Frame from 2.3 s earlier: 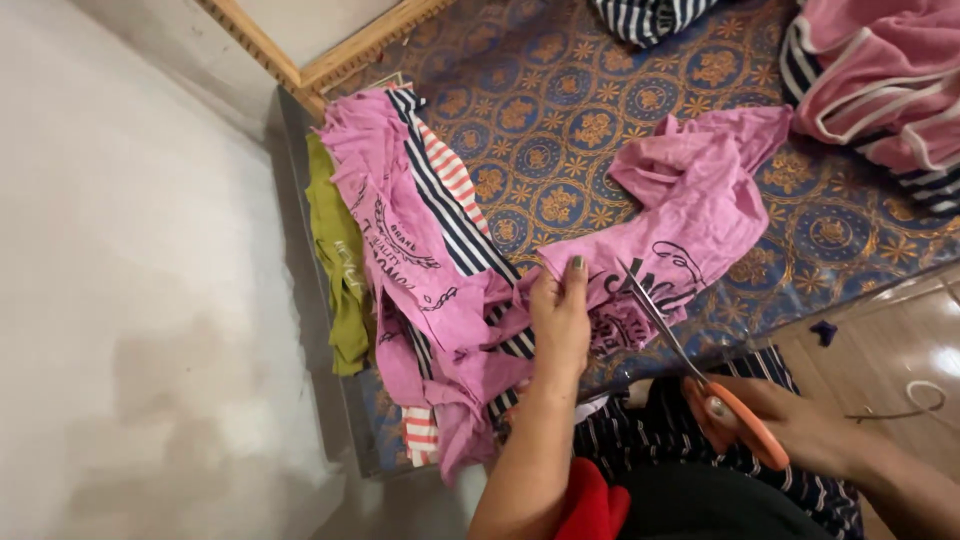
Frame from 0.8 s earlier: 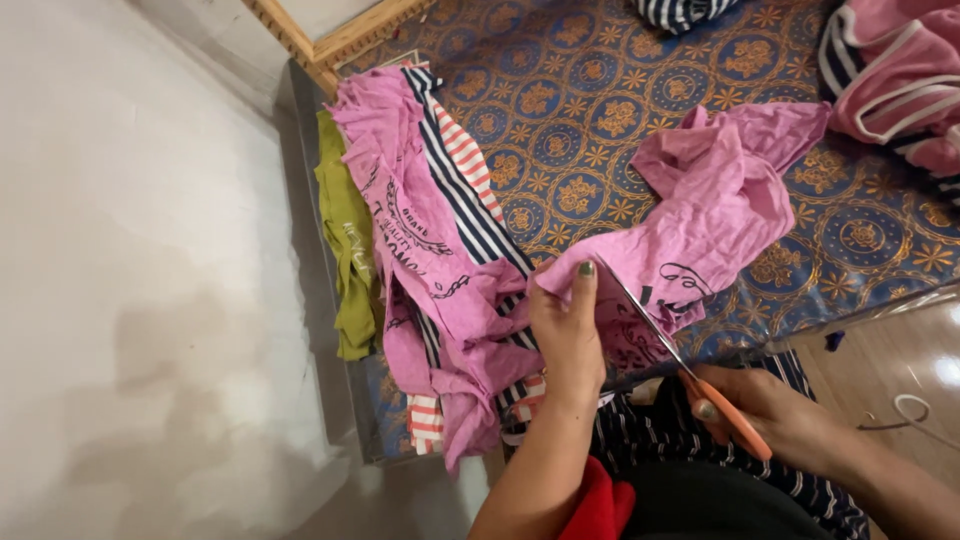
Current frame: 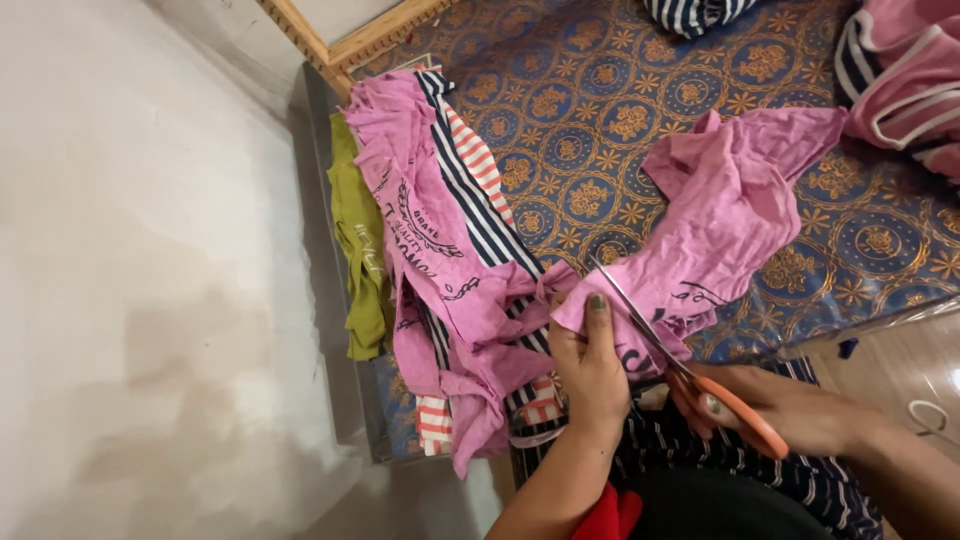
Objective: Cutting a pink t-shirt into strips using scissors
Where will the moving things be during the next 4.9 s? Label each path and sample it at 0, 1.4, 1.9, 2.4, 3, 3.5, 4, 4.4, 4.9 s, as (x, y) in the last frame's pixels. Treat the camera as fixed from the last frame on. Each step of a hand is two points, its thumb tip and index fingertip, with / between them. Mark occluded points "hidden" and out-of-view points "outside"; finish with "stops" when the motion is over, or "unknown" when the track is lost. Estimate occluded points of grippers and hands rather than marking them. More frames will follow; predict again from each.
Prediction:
orange-handled scissors: (684, 375) (847, 265) (886, 242) (941, 211) outside (949, 185) (834, 160) (893, 190) (947, 218)
pink printed t-shirt: (720, 213) (734, 214) (734, 214) (740, 225) (680, 219) (688, 183) (680, 191) (797, 193) (736, 201)
pink printed fabric strip: (607, 330) (510, 400) (389, 263) (458, 214) stops
left hand: (600, 305)/(603, 289) (439, 434)/(448, 409) (314, 78)/(294, 57) (693, 187)/(635, 218) (562, 84)/(531, 41) (667, 249)/(664, 238) (622, 287)/(642, 272) (650, 47)/(652, 30) (658, 59)/(660, 67)
right hand: (701, 405)/(699, 427) (837, 252)/(837, 253) unknown

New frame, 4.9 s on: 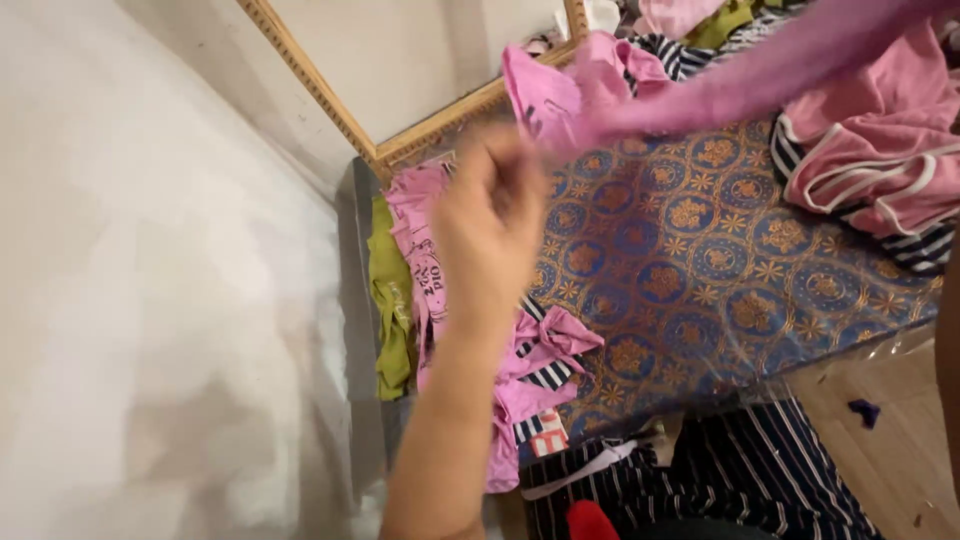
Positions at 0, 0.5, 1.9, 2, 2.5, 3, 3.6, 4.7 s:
orange-handled scissors: (872, 274) (925, 296) (796, 476) (786, 488) (731, 426) (736, 429) (727, 408) (727, 372)
pink printed t-shirt: (685, 263) (671, 270) (691, 256) (691, 250) (696, 261) (682, 255) (680, 259) (646, 255)
left hand: (542, 155)/(542, 160) (646, 378)/(643, 372) (671, 369)/(674, 344) (674, 362)/(676, 344) (698, 374)/(699, 363) (695, 370)/(694, 361) (702, 378)/(700, 368) (696, 385)/(693, 377)

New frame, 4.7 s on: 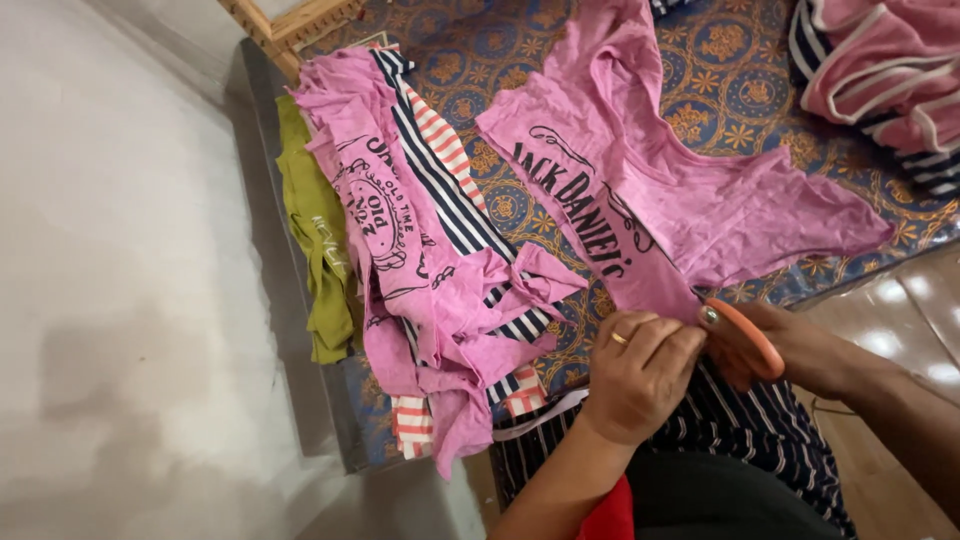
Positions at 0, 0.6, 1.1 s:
pink printed t-shirt: (653, 180) (632, 187) (619, 177)
left hand: (698, 336)/(698, 328) (701, 350)/(685, 319) (640, 307)/(640, 272)
right hand: (721, 327)/(715, 345) (723, 323)/(711, 334) (730, 305)/(735, 349)

